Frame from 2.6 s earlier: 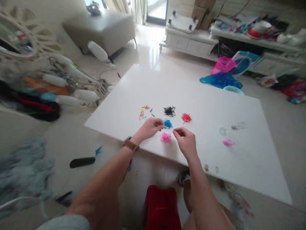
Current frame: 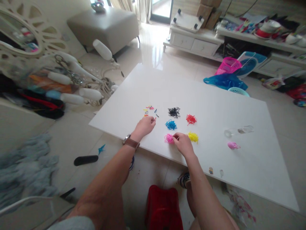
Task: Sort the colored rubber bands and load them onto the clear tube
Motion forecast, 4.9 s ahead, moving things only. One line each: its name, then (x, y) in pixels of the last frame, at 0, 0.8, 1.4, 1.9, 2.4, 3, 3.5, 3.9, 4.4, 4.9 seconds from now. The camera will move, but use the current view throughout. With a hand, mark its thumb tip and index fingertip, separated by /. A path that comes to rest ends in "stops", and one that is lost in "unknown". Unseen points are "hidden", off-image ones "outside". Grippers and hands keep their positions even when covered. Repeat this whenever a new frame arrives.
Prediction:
pink rubber band: hidden hidden hidden (165, 128) (177, 134) (178, 134) (181, 133) (180, 134) (178, 132) (172, 138)
left hand: (154, 122)/(155, 124) (151, 128)/(154, 125) (149, 129)/(151, 131) (163, 130)/(164, 130) (179, 137)/(174, 134) (176, 134)/(175, 130) (180, 135)/(180, 134) (177, 134)/(177, 135) (173, 133)/(174, 132) (169, 133)/(169, 131)
right hand: (174, 137)/(172, 139) (180, 140)/(179, 140) (180, 139)/(179, 141) (178, 139)/(176, 140) (178, 135)/(177, 136) (183, 135)/(182, 137) (184, 133)/(183, 136) (184, 135)/(183, 137) (181, 134)/(180, 135) (174, 140)/(172, 141)

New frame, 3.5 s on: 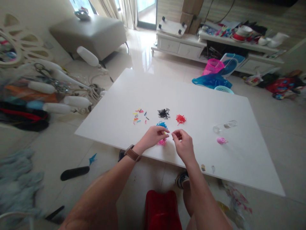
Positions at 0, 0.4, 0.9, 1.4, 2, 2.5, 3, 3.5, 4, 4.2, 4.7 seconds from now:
pink rubber band: (170, 134) (169, 135) (167, 133) (163, 139) hidden hidden hidden hidden hidden hidden hidden
blue rubber band: hidden hidden hidden (158, 133) (162, 135) (167, 128) (163, 123) hidden hidden hidden hidden
yellow rubber band: hidden hidden hidden hidden hidden hidden (154, 130) (164, 138) (187, 135) (187, 136) hidden
left hand: (169, 136)/(170, 134) (166, 135)/(167, 136) (163, 134)/(164, 133) (159, 134)/(159, 132) (162, 137)/(161, 136) (157, 131)/(158, 132) (154, 132)/(154, 131) (165, 138)/(162, 138) (161, 126)/(159, 127) (143, 120)/(143, 118) (133, 128)/(135, 127)
right hand: (173, 134)/(172, 136) (173, 135)/(172, 138) (170, 134)/(169, 136) (166, 142)/(163, 143) (164, 137)/(162, 138) (171, 129)/(171, 130) (162, 121)/(163, 123) (164, 137)/(163, 135) (189, 137)/(186, 137) (188, 138)/(186, 136) (186, 141)/(185, 139)

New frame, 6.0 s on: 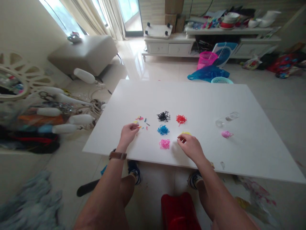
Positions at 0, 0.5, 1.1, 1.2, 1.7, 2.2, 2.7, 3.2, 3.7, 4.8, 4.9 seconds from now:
red rubber band: hidden hidden (159, 130) (165, 132) hidden hidden hidden (163, 137) (163, 137) (169, 138) (170, 135)
yellow rubber band: hidden hidden hidden hidden hidden hidden (166, 135) (170, 134) (190, 133) hidden hidden
left hand: (140, 129)/(140, 127) (140, 132)/(143, 131) (159, 132)/(159, 130) (165, 134)/(165, 132) (161, 135)/(161, 133) (160, 132)/(159, 132) (167, 137)/(166, 136) (165, 137)/(164, 136) (163, 137)/(164, 135) (168, 139)/(168, 136) (168, 138)/(167, 136)
right hand: (179, 140)/(178, 141) (178, 142)/(177, 143) (176, 140)/(175, 141) (174, 138)/(172, 136) (169, 133)/(167, 132) (166, 134)/(164, 132) (168, 134)/(166, 133) (174, 132)/(173, 131) (193, 135)/(189, 133) (173, 138)/(171, 140) (174, 137)/(172, 138)

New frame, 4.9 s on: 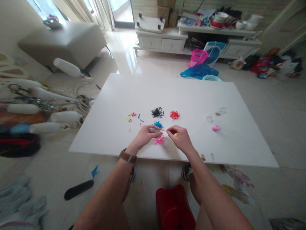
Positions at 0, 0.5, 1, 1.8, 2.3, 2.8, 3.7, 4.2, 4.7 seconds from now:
red rubber band: (164, 130) (165, 129) (164, 130) (163, 131) (162, 130) (161, 128) (174, 119) hidden hidden
yellow rubber band: hidden hidden hidden hidden hidden hidden (156, 130) (166, 131) (175, 122)
left hand: (162, 133)/(161, 131) (160, 134)/(158, 131) (160, 134)/(158, 131) (163, 133)/(161, 131) (163, 133)/(161, 133) (155, 130)/(153, 131) (157, 131)/(154, 129) (167, 132)/(163, 130) (164, 126)/(161, 128)
right hand: (168, 132)/(166, 133) (168, 131)/(167, 132) (166, 132)/(165, 133) (166, 131)/(166, 133) (164, 131)/(164, 133) (168, 129)/(168, 131) (174, 121)/(175, 118) (168, 131)/(166, 132) (177, 121)/(177, 122)

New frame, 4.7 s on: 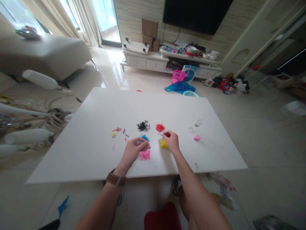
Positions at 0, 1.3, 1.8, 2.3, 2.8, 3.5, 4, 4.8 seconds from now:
red rubber band: (126, 140) (126, 140) (126, 140) (126, 140) (127, 139) (143, 143) (150, 147) (150, 148)
pink rubber band: (114, 148) (114, 148) (115, 148) (115, 148) (125, 146) (143, 143) (150, 147) (151, 146)
yellow rubber band: (162, 135) (170, 141) hidden hidden hidden hidden hidden hidden
left hand: (150, 141)/(147, 143) (143, 140)/(142, 142) (118, 146)/(120, 148) (115, 156)/(118, 151) (128, 149)/(128, 141) (143, 145)/(142, 146) (151, 150)/(150, 146) (148, 149)/(151, 149)
right hand: (163, 134)/(163, 135) (172, 142)/(169, 142) (173, 142)/(170, 142) (170, 143)/(168, 144) (167, 143)/(167, 144) (160, 146)/(159, 148) (150, 149)/(149, 148) (153, 146)/(152, 147)

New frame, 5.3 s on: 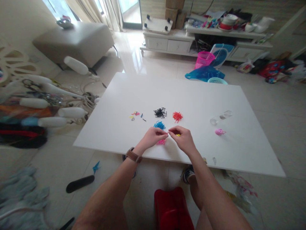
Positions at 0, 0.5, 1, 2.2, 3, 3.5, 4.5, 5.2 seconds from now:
black rubber band: (144, 119) (144, 119) (144, 119) (144, 119) (144, 119) (144, 119) (160, 110) hidden
red rubber band: (168, 134) (165, 133) (159, 131) (157, 130) (165, 130) (180, 118) hidden hidden
left hand: (168, 136)/(168, 136) (165, 134)/(166, 135) (159, 131)/(160, 133) (159, 130)/(157, 131) (158, 132)/(159, 133) (148, 131)/(151, 133) stops
right hand: (169, 132)/(168, 133) (169, 133)/(168, 134) (175, 130)/(176, 131) (165, 135)/(163, 133) (167, 131)/(168, 133) (181, 117)/(181, 120) (163, 112)/(162, 113) (146, 116)/(143, 117)

